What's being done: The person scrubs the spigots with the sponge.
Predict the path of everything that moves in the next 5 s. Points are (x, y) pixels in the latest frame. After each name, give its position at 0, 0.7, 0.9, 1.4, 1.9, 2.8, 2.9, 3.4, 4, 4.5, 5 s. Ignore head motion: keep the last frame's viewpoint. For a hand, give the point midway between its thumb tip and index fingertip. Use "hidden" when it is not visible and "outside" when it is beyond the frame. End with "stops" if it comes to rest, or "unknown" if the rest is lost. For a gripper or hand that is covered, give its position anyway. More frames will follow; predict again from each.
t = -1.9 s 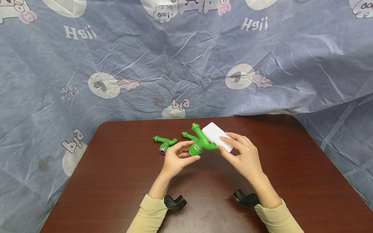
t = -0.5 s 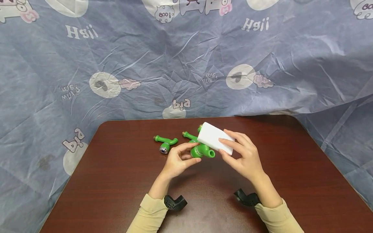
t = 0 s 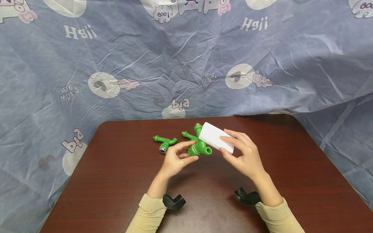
green spigot: (200, 145) (195, 140) (195, 140) (198, 142) (198, 144) (194, 150) (195, 150) (197, 149) (190, 149) stops
white sponge: (217, 138) (219, 138) (219, 137) (219, 136) (216, 138) (211, 141) (211, 142) (212, 139) (209, 147) (213, 140) (210, 141)
right hand: (227, 143) (229, 143) (229, 143) (228, 143) (226, 145) (220, 147) (219, 148) (221, 146) (220, 153) (221, 147) (218, 148)

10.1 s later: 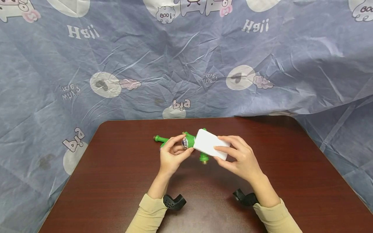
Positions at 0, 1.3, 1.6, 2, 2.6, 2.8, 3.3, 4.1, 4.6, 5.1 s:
green spigot: (192, 141) (190, 135) (189, 133) (194, 139) (191, 136) (189, 134) (183, 132) (189, 137) (190, 141) (187, 145)
white sponge: (212, 144) (218, 141) (221, 138) (213, 140) (216, 146) (221, 146) (218, 143) (215, 143) (214, 142) (210, 146)
left hand: (193, 143) (184, 139) (183, 138) (191, 144) (186, 141) (184, 140) (180, 139) (184, 138) (191, 141) (193, 145)
right hand: (220, 152) (228, 148) (231, 145) (221, 148) (225, 153) (229, 151) (228, 150) (223, 149) (223, 149) (219, 153)

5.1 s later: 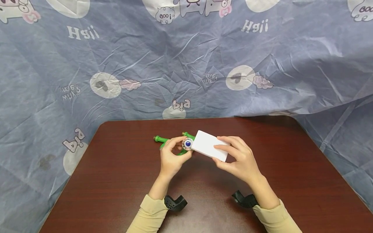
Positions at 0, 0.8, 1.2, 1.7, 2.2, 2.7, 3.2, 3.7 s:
green spigot: (187, 146) (190, 151) (190, 148) (173, 140) (146, 136) (140, 142) (141, 145) (141, 145)
white sponge: (210, 146) (206, 144) (211, 142) (219, 142) (224, 141) (230, 143) (231, 146) (231, 147)
left hand: (193, 145) (197, 148) (194, 147) (170, 144) (146, 144) (140, 149) (142, 152) (142, 152)
right hand: (219, 153) (216, 152) (219, 148) (227, 148) (231, 147) (235, 147) (236, 149) (236, 150)

